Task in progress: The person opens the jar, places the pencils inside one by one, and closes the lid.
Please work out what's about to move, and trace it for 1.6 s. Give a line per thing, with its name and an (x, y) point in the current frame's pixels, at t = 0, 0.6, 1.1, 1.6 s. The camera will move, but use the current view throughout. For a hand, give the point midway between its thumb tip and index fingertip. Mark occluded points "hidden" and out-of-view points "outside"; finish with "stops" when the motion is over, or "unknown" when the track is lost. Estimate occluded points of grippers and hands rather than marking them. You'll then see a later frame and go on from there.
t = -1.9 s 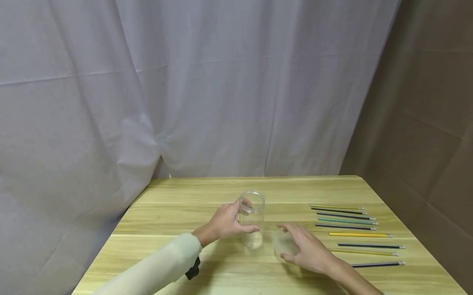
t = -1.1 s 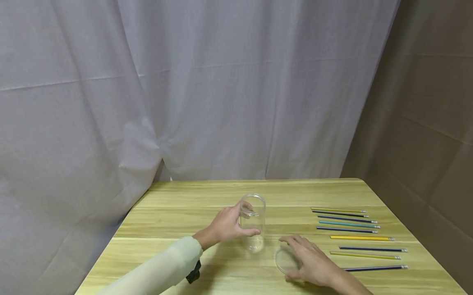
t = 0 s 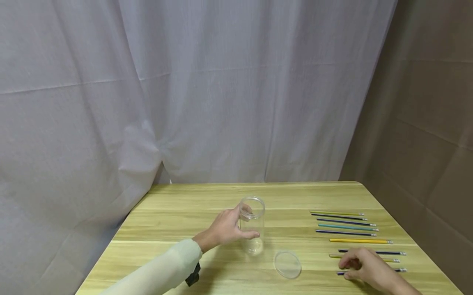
dark blue pencil: (372, 271) (370, 275) (364, 273) (342, 259)
right hand: (348, 271) (347, 270) (342, 264) (328, 243)

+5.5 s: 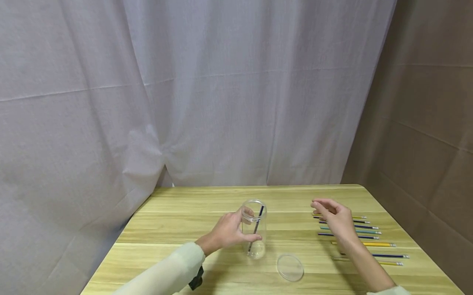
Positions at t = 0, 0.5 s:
right hand: (320, 200) (335, 227)

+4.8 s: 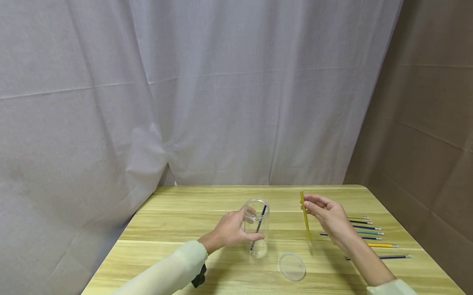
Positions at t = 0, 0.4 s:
mustard yellow pencil: (306, 220) (296, 197)
right hand: (310, 199) (304, 180)

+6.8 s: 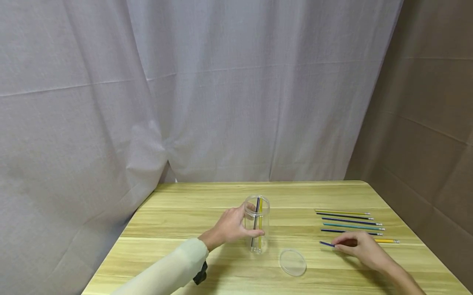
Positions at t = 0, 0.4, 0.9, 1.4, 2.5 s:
dark blue pencil: (350, 252) (332, 244) (310, 231) (290, 206) (265, 178)
right hand: (339, 245) (326, 235) (306, 218) (294, 190) (276, 160)

